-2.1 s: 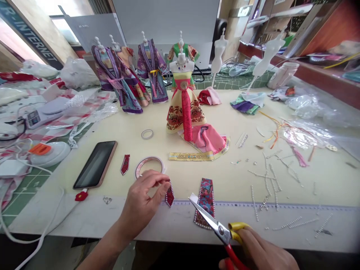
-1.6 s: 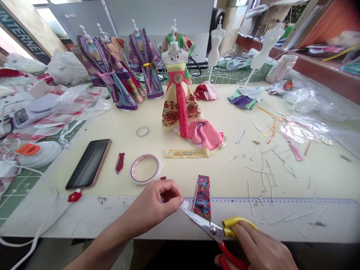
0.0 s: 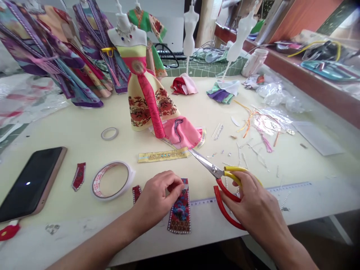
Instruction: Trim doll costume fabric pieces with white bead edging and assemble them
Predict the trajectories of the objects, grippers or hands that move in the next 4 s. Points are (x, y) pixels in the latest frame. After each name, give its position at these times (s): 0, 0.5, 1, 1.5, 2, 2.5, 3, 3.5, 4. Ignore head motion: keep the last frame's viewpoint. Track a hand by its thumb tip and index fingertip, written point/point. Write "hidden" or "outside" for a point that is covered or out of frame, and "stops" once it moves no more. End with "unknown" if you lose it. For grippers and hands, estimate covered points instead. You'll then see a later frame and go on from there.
scissors with red and yellow handles: (217, 173) (207, 162) (189, 154) stops
small piece of white double-sided tape: (185, 186) (185, 187) (184, 187) (183, 185) (184, 187) (186, 182) (182, 180) (181, 180) (179, 180)
left hand: (182, 183)/(182, 190) (182, 184)/(182, 191) (179, 186)/(179, 192) (178, 183)/(179, 190) (180, 184)/(181, 190) (172, 177)/(174, 179) (175, 209)/(181, 201) (172, 219)/(182, 209) (175, 226)/(186, 213)
right hand: (223, 185)/(230, 175) (216, 175)/(218, 163) (201, 163)/(195, 148) (200, 162)/(194, 150) (189, 186)/(188, 186) (190, 181)/(193, 188) (186, 179)/(187, 184) (185, 179)/(185, 183) (185, 180)/(183, 184)

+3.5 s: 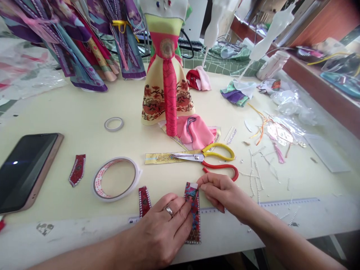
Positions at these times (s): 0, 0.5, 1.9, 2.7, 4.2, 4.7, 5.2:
left hand: (185, 228)/(194, 218) (187, 236)/(198, 222) (188, 207)/(191, 191) (188, 207)/(191, 191) (188, 207)/(191, 192) (187, 206)/(191, 192) (188, 212)/(194, 196)

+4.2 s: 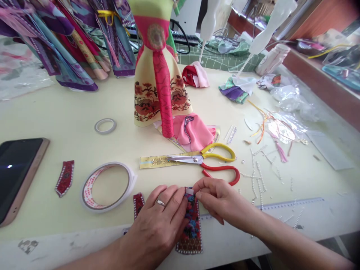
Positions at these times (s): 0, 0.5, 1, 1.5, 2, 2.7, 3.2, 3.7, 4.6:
left hand: (187, 215)/(190, 198) (186, 213)/(190, 198) (187, 220)/(193, 203) (191, 221)/(194, 200) (192, 221)/(195, 199) (192, 222)/(194, 201) (193, 223)/(194, 200) (193, 218)/(194, 198) (194, 214)/(188, 193)
right hand: (196, 193)/(194, 197) (196, 192)/(194, 197) (196, 191)/(194, 198) (196, 192)/(194, 200) (199, 194)/(198, 207) (203, 205)/(192, 191) (198, 205)/(191, 189) (199, 205)/(192, 190) (199, 206)/(191, 195)

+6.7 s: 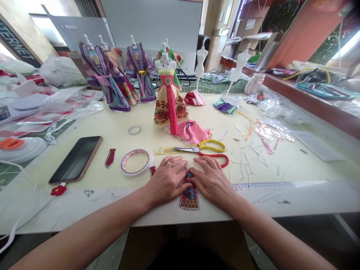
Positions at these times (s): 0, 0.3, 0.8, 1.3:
left hand: (192, 184)/(190, 170) (192, 184)/(188, 171) (192, 185)/(188, 171) (128, 147)/(127, 138)

